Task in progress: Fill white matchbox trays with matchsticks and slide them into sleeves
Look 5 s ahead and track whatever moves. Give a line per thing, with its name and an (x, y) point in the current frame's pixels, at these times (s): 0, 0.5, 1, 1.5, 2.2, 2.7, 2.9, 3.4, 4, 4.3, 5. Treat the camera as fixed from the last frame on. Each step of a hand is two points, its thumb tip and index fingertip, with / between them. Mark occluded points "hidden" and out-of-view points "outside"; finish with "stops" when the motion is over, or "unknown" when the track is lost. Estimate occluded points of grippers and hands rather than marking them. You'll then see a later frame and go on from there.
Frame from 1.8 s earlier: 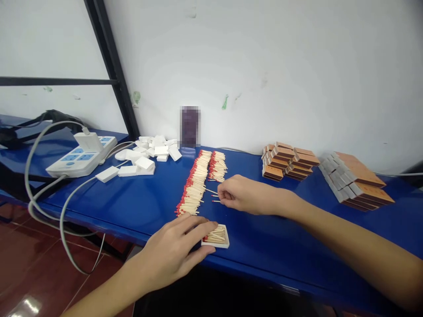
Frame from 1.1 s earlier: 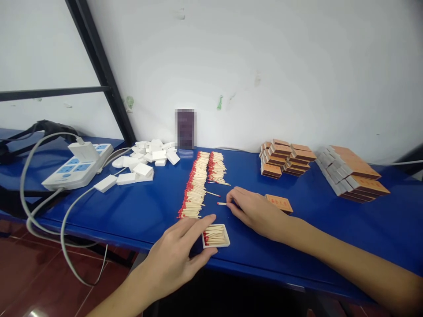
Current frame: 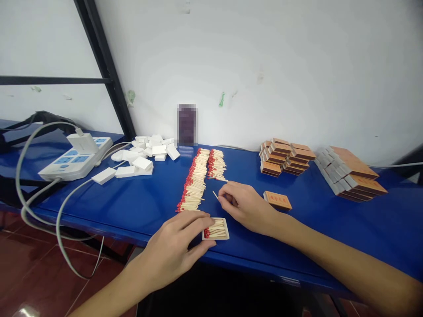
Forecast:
red-tipped matchstick: (216, 195) (222, 204) hidden hidden hidden hidden hidden hidden hidden hidden hidden
left hand: (212, 241)/(216, 224) (211, 237)/(214, 210) (213, 242)/(219, 225) (212, 244)/(219, 227) (211, 246)/(223, 230) (211, 247)/(222, 231) (212, 247)/(221, 231) (212, 246)/(221, 232) stops
right hand: (221, 197)/(221, 203) (225, 203)/(226, 208) (228, 202)/(231, 208) (230, 189)/(224, 184) (229, 185)/(228, 190) (223, 178)/(223, 183) (222, 179)/(223, 183) (223, 179)/(223, 181) (225, 182)/(228, 186) (220, 176)/(222, 180) (225, 177)/(228, 181)

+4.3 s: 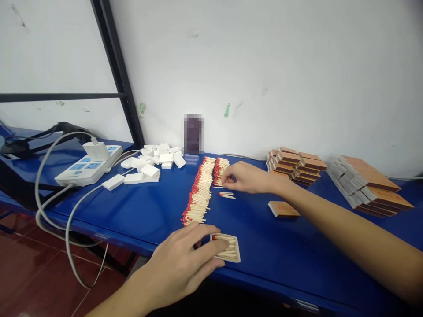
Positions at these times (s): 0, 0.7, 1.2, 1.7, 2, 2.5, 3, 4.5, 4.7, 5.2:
left hand: (218, 260)/(227, 246) (219, 260)/(227, 246) (219, 259)/(227, 244) (219, 259)/(227, 246) (219, 259)/(228, 246) (220, 259)/(227, 245) (220, 259)/(227, 245) (220, 260)/(226, 247) (221, 258)/(227, 245) (217, 252)/(224, 222)
right hand: (227, 184)/(228, 189) (232, 186)/(235, 190) (230, 189)/(234, 193) (230, 192)/(232, 195) (230, 195)/(230, 196) (230, 201)/(231, 196) (230, 200)/(231, 197) (227, 195)/(231, 197) (224, 200)/(231, 198) (230, 203)/(230, 204)

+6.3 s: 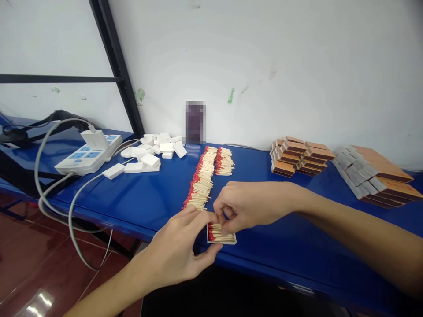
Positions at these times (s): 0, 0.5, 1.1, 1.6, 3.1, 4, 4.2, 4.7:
white matchbox tray: (221, 233) (224, 235) (225, 236) (225, 235) (226, 235) (225, 236) (228, 243) (233, 245)
orange matchbox sleeve: hidden hidden hidden hidden (257, 239) (247, 233) (235, 242) (235, 245)
left hand: (216, 242)/(221, 229) (219, 247)/(220, 234) (222, 249)/(220, 233) (223, 247)/(229, 226) (222, 248)/(226, 220) (226, 256)/(230, 225) (232, 280)/(230, 224) (233, 303)/(232, 221)
right hand: (227, 231)/(229, 232) (225, 249)/(226, 229) (221, 237)/(226, 229) (250, 204)/(246, 201) (260, 255)/(241, 230) (248, 252)/(236, 226) (239, 264)/(228, 239) (244, 257)/(230, 241)

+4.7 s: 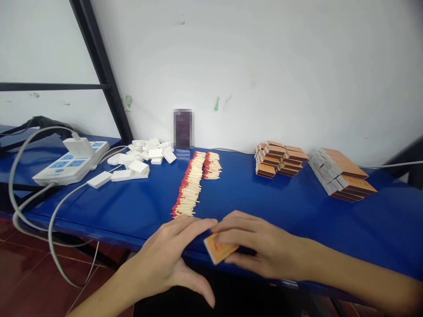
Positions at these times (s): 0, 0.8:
orange matchbox sleeve: (221, 247) (366, 164)
left hand: (219, 303)/(217, 224) (214, 283)/(214, 234)
right hand: (230, 258)/(216, 244) (364, 175)/(352, 165)

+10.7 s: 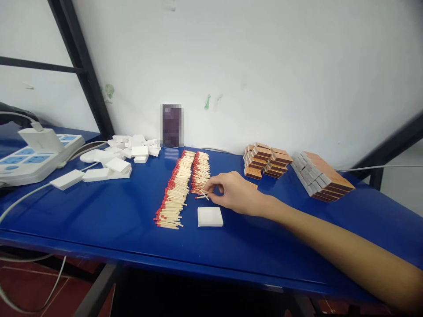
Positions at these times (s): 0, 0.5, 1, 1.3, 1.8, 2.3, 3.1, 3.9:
white matchbox tray: (210, 217) (210, 217) (210, 217) (209, 217) (209, 218) (209, 225) stops
right hand: (211, 194)/(207, 198) (209, 198)/(208, 203) (211, 198)/(210, 203) (210, 199)/(208, 202) (209, 200)/(207, 204) (209, 202)/(208, 206) (211, 197)/(211, 203) (208, 196)/(207, 201)

